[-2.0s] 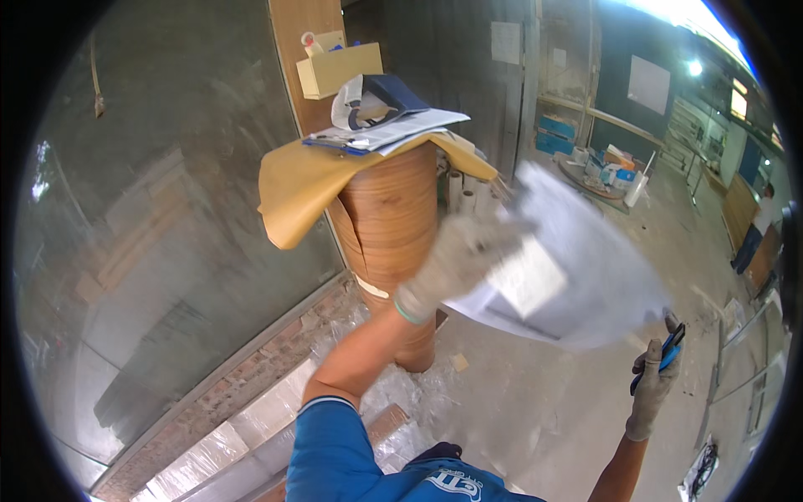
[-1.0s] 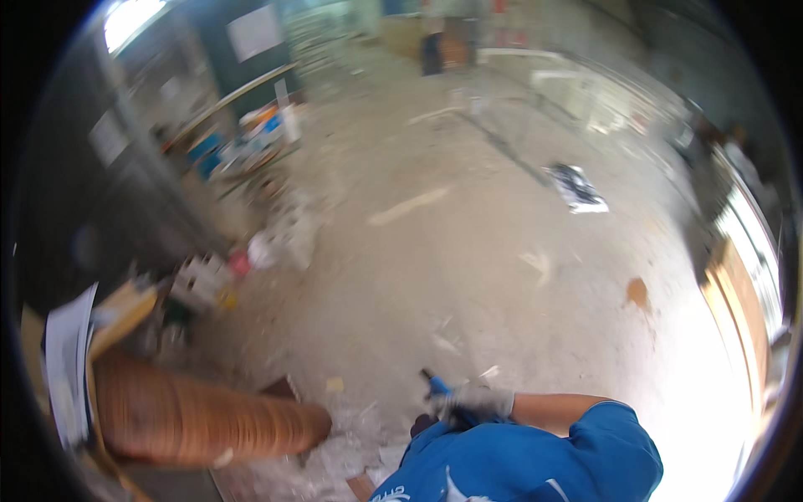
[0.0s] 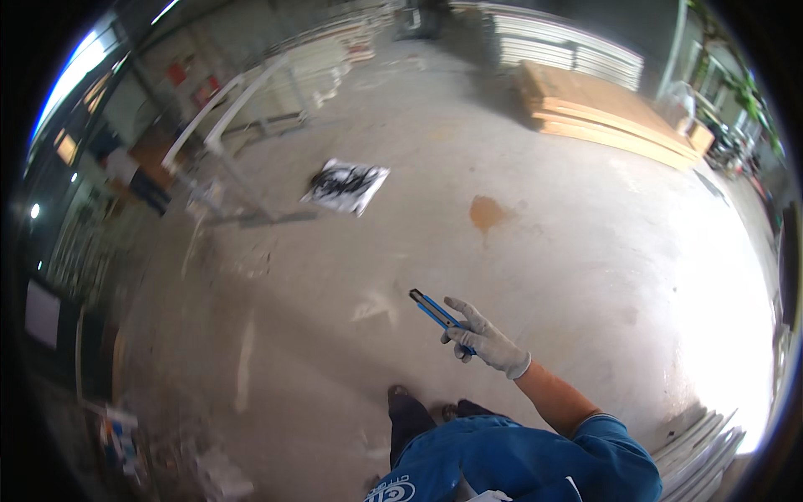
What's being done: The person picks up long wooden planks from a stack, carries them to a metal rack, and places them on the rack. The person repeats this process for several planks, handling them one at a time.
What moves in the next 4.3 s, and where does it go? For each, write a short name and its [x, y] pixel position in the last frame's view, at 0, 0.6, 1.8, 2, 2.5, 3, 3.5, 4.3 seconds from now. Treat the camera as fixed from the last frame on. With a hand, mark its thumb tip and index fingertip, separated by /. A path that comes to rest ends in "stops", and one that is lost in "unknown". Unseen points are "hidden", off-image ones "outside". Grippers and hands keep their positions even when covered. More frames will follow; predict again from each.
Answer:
blue utility knife: [442, 321] [525, 271] hidden hidden hidden hidden hidden hidden
long brown wooden plank: hidden hidden hidden hidden [558, 73] [558, 73] [558, 73] [538, 77]
left hand: [375, 462]/[380, 467] [382, 223]/[377, 227] [471, 83]/[474, 88] [461, 78]/[462, 83] [428, 87]/[428, 90] [458, 48]/[457, 49] [486, 52]/[484, 55] [506, 78]/[504, 82]
right hand: [454, 331]/[446, 315] [509, 262]/[517, 268] [484, 110]/[486, 116] [491, 98]/[490, 104] [493, 86]/[492, 88] [493, 61]/[493, 64] [510, 49]/[511, 51] [492, 59]/[493, 62]

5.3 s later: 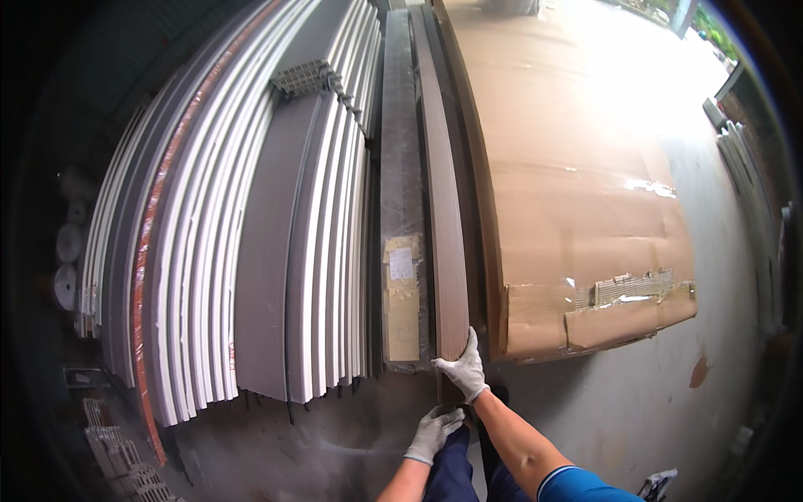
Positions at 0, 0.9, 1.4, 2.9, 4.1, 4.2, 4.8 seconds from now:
long brown wooden plank: [445, 213] [458, 221] [454, 275] outside outside hidden hidden
long brown wooden plank: [439, 218] [450, 227] [445, 279] outside hidden hidden hidden
left hand: [452, 414]/[453, 406] [462, 226]/[464, 234] [460, 349]/[464, 353] unknown
right hand: [434, 361]/[475, 326] outside/[484, 497] outside/[492, 491] outside unknown

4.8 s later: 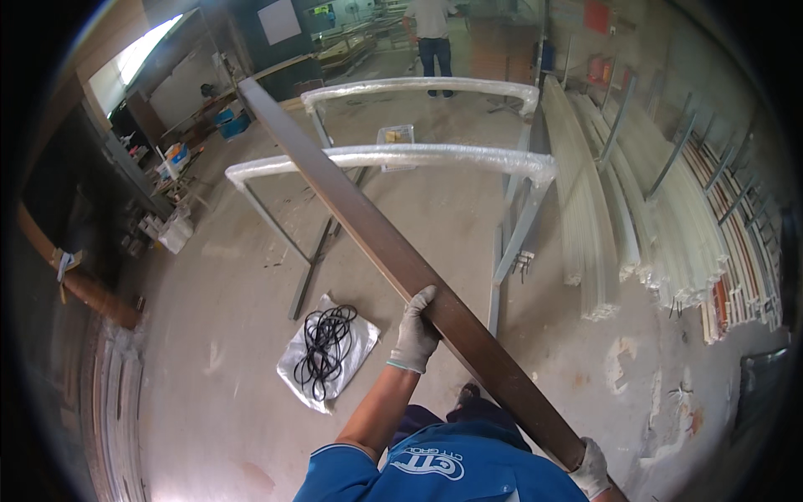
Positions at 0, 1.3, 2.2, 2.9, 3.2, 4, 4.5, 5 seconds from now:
long brown wooden plank: [427, 295] [445, 163] [446, 141] [418, 134] [408, 139] [410, 159] stops
long brown wooden plank: [427, 299] [449, 175] [448, 153] [444, 135] [444, 135] [447, 150] [447, 174] [464, 270]
left hand: [429, 291]/[435, 287] [443, 163]/[432, 151] [434, 122]/[437, 133] [413, 122]/[423, 127] [413, 126]/[416, 129] [426, 132]/[441, 111] [417, 134]/[436, 124] [427, 128]/[443, 117]
right hand: [559, 475]/[581, 443] [468, 295]/[497, 280] [466, 267]/[495, 236] [415, 212]/[444, 193] [401, 194]/[431, 183] [452, 235]/[487, 211] [441, 215]/[456, 202] [445, 200]/[459, 191]

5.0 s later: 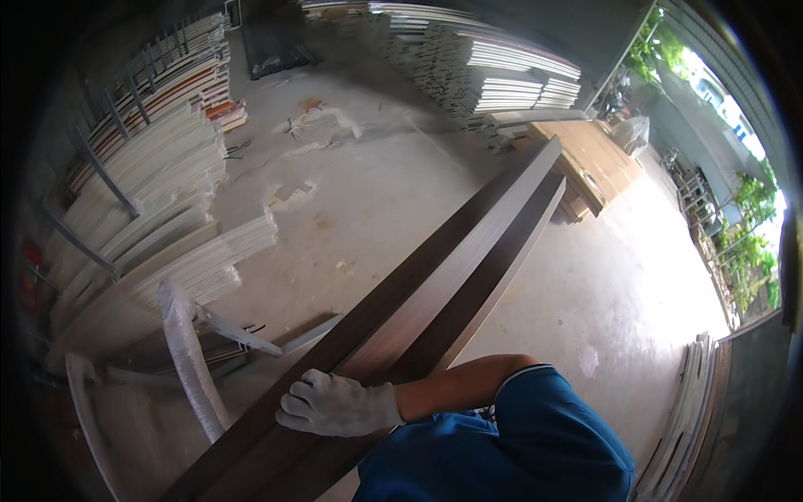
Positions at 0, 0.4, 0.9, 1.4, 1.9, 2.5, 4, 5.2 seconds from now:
long brown wooden plank: [401, 376] [401, 376] outside [202, 480] [214, 444] [228, 475] [543, 403] [569, 390]
long brown wooden plank: [358, 351] [328, 351] outside outside [212, 489] [233, 496] [567, 387] [622, 360]
left hand: outside/[180, 495] [197, 498]/[174, 475] outside outside [203, 489]/[208, 467] outside [606, 358]/[585, 352] [621, 326]/[618, 304]
right hand: [308, 419]/[284, 409] [309, 418]/[268, 390] [420, 389]/[366, 377] [402, 340]/[337, 324] [395, 324]/[338, 294] [380, 387]/[333, 356] [559, 406]/[514, 407] [614, 270]/[593, 294]

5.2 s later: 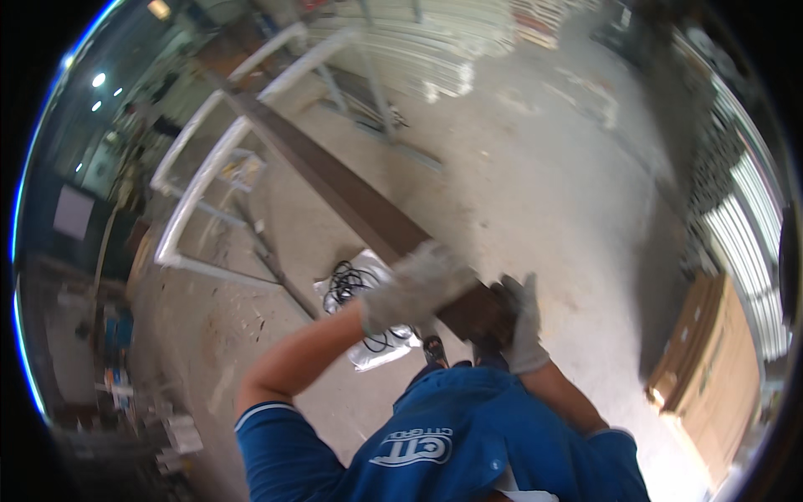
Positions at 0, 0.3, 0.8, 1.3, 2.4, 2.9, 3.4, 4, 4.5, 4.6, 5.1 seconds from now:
long brown wooden plank: [339, 188] [330, 176] [331, 171] [358, 138] [258, 162] hidden hidden hidden hidden hidden hidden
long brown wooden plank: [344, 191] [312, 180] [312, 176] [337, 144] [261, 159] hidden hidden hidden hidden hidden hidden
clear plastic wrap scrap: hidden hidden hidden hidden hidden hidden hidden [701, 265] [701, 265] [702, 267] [679, 249]
left hand: [441, 304]/[472, 276] [440, 324]/[471, 290] [459, 309]/[474, 275] [509, 232]/[544, 188] [294, 283]/[316, 250] [476, 226]/[479, 219] [549, 168]/[547, 170] [683, 205]/[680, 202] [698, 255]/[701, 257] [696, 262]/[701, 266] [674, 249]/[672, 253]
right hand: [536, 276]/[499, 278] [508, 283]/[473, 279] [475, 329]/[481, 274] [536, 241]/[513, 199] [375, 301]/[373, 268] [622, 286]/[628, 282] [653, 271]/[651, 281] [685, 285]/[680, 294] [697, 259]/[693, 264] [692, 254]/[687, 258] [698, 262]/[694, 268]

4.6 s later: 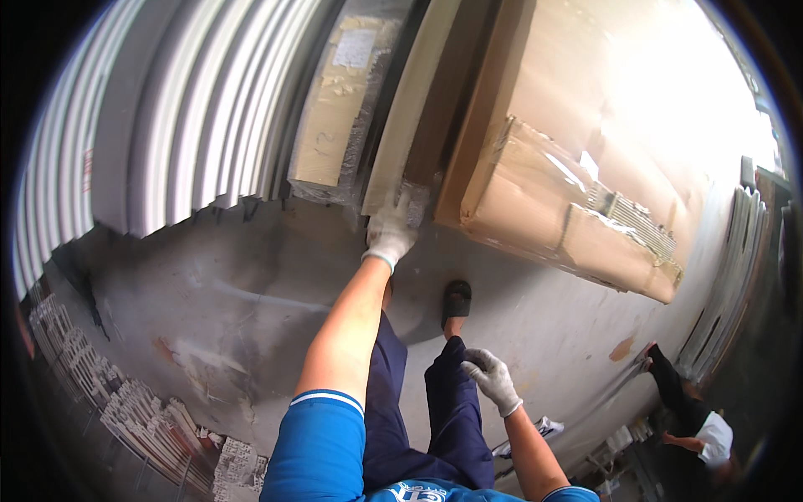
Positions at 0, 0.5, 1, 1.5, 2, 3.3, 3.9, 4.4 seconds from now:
long dark brown wooden plank: [449, 75] [449, 75] [426, 100] [465, 34] outside hidden outside outside
clear plastic wrap scrap: [413, 201] [385, 258] [336, 255] [336, 255] hidden hidden hidden hidden
left hand: [415, 236]/[406, 193] [397, 279]/[400, 272] [399, 221]/[390, 210] [402, 218]/[400, 222] [391, 206]/[397, 216] [428, 297]/[449, 325] [368, 366]/[386, 374] outside/[536, 494]
right hand: [465, 364]/[468, 352] [436, 270]/[443, 258] [414, 201]/[424, 207] [410, 218]/[418, 213] [387, 251]/[436, 240] outside outside outside

